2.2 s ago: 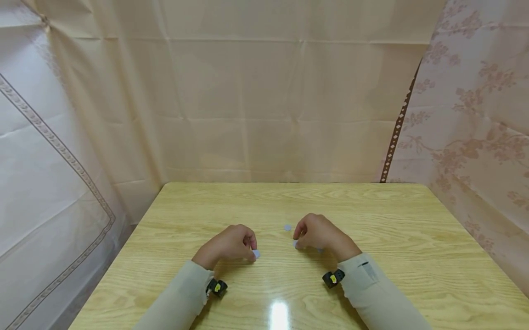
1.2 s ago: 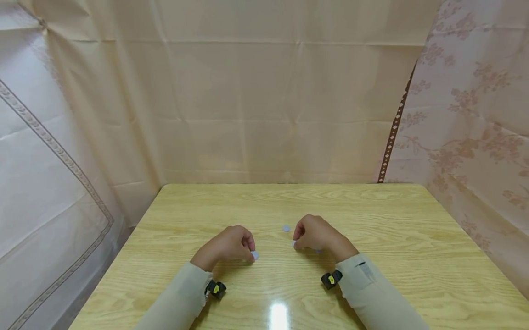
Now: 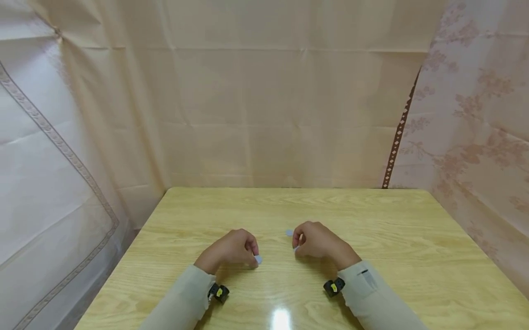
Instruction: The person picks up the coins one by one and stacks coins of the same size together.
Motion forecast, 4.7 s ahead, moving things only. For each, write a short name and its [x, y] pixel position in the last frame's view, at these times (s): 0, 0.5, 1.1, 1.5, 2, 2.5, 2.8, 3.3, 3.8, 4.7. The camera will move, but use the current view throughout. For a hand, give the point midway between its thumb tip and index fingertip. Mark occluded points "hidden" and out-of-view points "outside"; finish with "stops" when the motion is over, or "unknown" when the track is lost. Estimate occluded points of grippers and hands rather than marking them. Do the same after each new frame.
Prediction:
silver coin: [296, 248] [297, 248] [297, 248] [295, 247] [295, 256] [296, 263] stops
right hand: [297, 250] [297, 249] [295, 252] [294, 251] [295, 260] [295, 267] stops

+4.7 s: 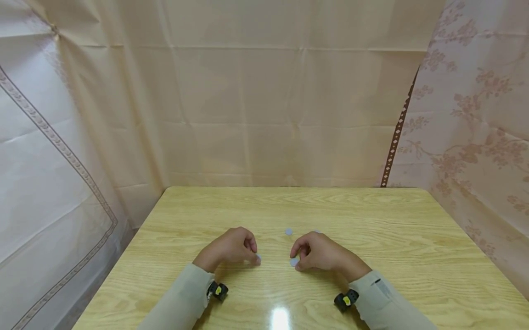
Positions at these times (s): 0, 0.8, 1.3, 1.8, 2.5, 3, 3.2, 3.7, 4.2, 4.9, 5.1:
left hand: [257, 259] [283, 222] [289, 224] [289, 232] [291, 237] stops

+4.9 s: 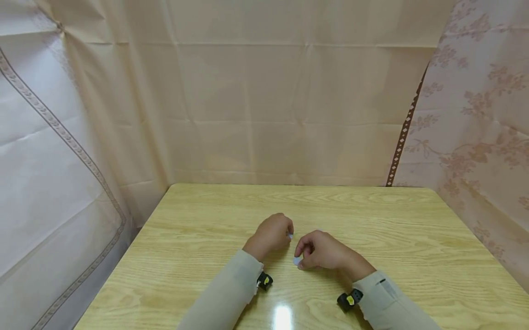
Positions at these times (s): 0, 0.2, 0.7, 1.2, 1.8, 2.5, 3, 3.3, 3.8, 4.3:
silver coin: [291, 237] [290, 235] [291, 233] [288, 234] [289, 244] [294, 253] [296, 257] stops
left hand: [290, 237] [291, 236] [292, 229] [290, 230] [288, 242] [291, 251] [293, 255] [292, 256] [287, 258] [289, 261]

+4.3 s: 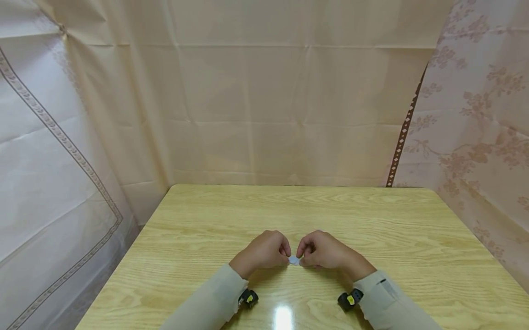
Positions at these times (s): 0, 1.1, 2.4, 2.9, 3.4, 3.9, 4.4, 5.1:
right hand: [300, 261] [299, 261] [297, 260] [296, 260] [299, 256] [310, 245] [321, 238] [328, 242]

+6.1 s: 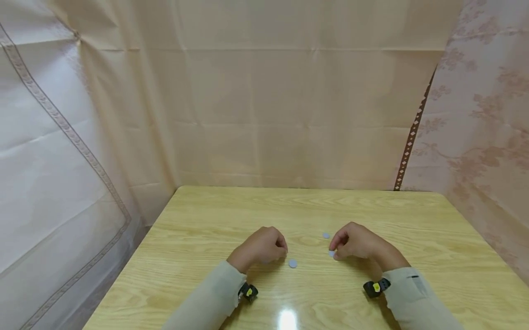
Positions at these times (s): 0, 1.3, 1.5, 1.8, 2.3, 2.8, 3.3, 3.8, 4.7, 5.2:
small silver coin: [332, 254] [331, 254] [331, 254] [329, 255] [326, 256] [326, 257] [321, 262] [319, 266] [317, 270] [317, 270]
left hand: [286, 254] [287, 254] [287, 254] [287, 254] [287, 254] [287, 254] [287, 254] [287, 254] [296, 250] [313, 239]
right hand: [333, 254] [333, 255] [333, 256] [332, 255] [329, 256] [328, 258] [324, 261] [321, 265] [318, 270] [319, 270]

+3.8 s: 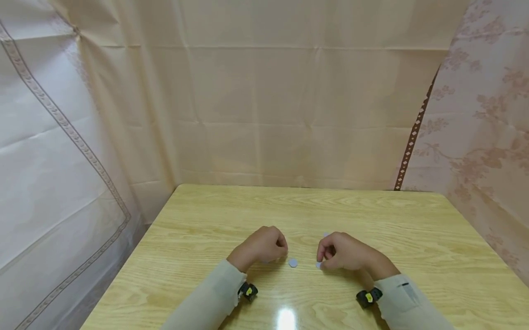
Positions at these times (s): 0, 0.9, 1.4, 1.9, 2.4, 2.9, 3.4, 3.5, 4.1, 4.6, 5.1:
small silver coin: [327, 235] [327, 235] [327, 235] [327, 235] [326, 235] [325, 235] [325, 236] [326, 236] [322, 238] [318, 239] [317, 241]
left hand: [287, 254] [296, 249] [313, 238] [323, 236] [331, 241] [329, 242] [324, 241] [323, 240] [321, 238] [319, 239] [317, 241]

